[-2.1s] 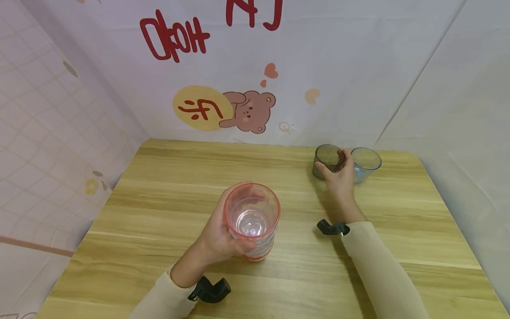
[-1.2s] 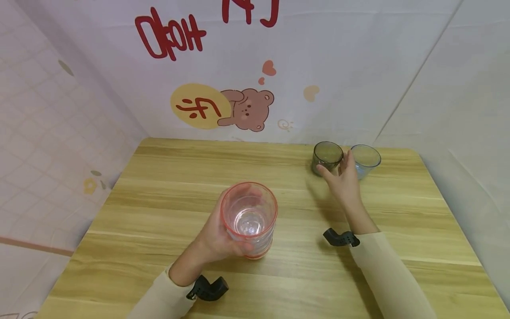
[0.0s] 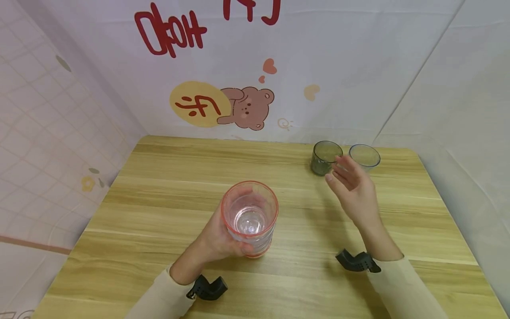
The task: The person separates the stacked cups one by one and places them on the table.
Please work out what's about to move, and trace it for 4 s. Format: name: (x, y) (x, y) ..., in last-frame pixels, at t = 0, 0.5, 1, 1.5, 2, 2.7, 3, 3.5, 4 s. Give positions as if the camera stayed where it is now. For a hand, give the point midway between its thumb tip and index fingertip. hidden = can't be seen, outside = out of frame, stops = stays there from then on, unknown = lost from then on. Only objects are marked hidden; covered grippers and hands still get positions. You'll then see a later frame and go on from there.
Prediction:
right hand: (337, 164) (326, 171) (318, 175) (310, 177) (307, 178) (299, 183) (296, 186) (294, 183) (286, 188)

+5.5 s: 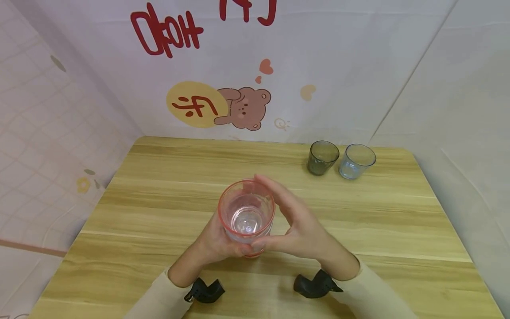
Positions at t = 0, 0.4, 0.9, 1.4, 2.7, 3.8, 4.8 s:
pink translucent cup: (247, 213) (247, 212) (247, 211) (248, 206) (278, 180) (292, 169) (294, 166)
right hand: (253, 211) (250, 212) (250, 212) (252, 206) (281, 176) (298, 163) (295, 159)

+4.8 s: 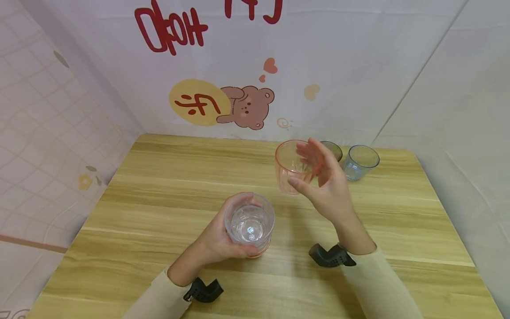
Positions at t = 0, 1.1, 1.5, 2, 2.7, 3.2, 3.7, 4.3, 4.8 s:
pink translucent cup: (297, 167) (295, 164) (296, 165) (295, 165) (294, 163) (293, 160) (294, 157) stops

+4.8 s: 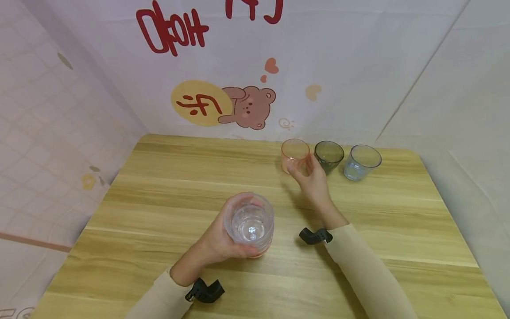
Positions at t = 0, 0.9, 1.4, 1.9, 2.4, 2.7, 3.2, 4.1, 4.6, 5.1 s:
right hand: (301, 158) (309, 162) (309, 164) (299, 170) (294, 176) (290, 180) (282, 186) (274, 197) (269, 200) (265, 204)

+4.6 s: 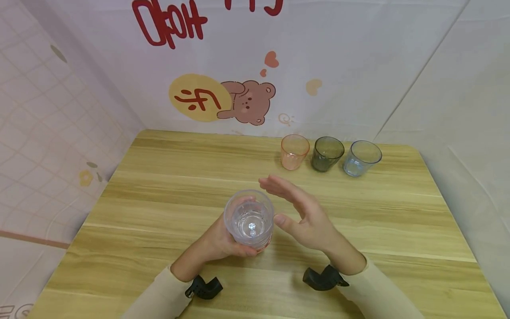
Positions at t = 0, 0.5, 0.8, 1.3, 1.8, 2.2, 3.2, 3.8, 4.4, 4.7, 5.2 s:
clear plastic cup: (249, 218) (249, 218) (249, 218) (249, 217) (248, 216) (249, 217) (249, 217) (254, 212) (273, 198) (285, 194) (299, 189)
right hand: (269, 196) (265, 201) (262, 205) (257, 212) (250, 218) (251, 217) (251, 217) (257, 213) (274, 201) (285, 198) (299, 192)

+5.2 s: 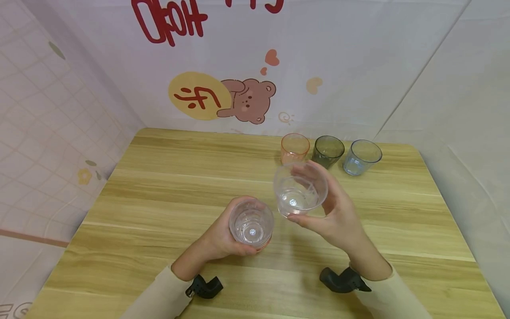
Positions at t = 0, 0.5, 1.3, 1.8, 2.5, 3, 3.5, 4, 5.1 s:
clear plastic cup: (299, 189) (306, 188) (318, 188) (324, 188) (334, 187) (343, 185) (350, 183) (359, 185) (367, 188)
right hand: (299, 192) (306, 189) (318, 189) (326, 188) (336, 186) (344, 183) (352, 181) (360, 180) (371, 181)

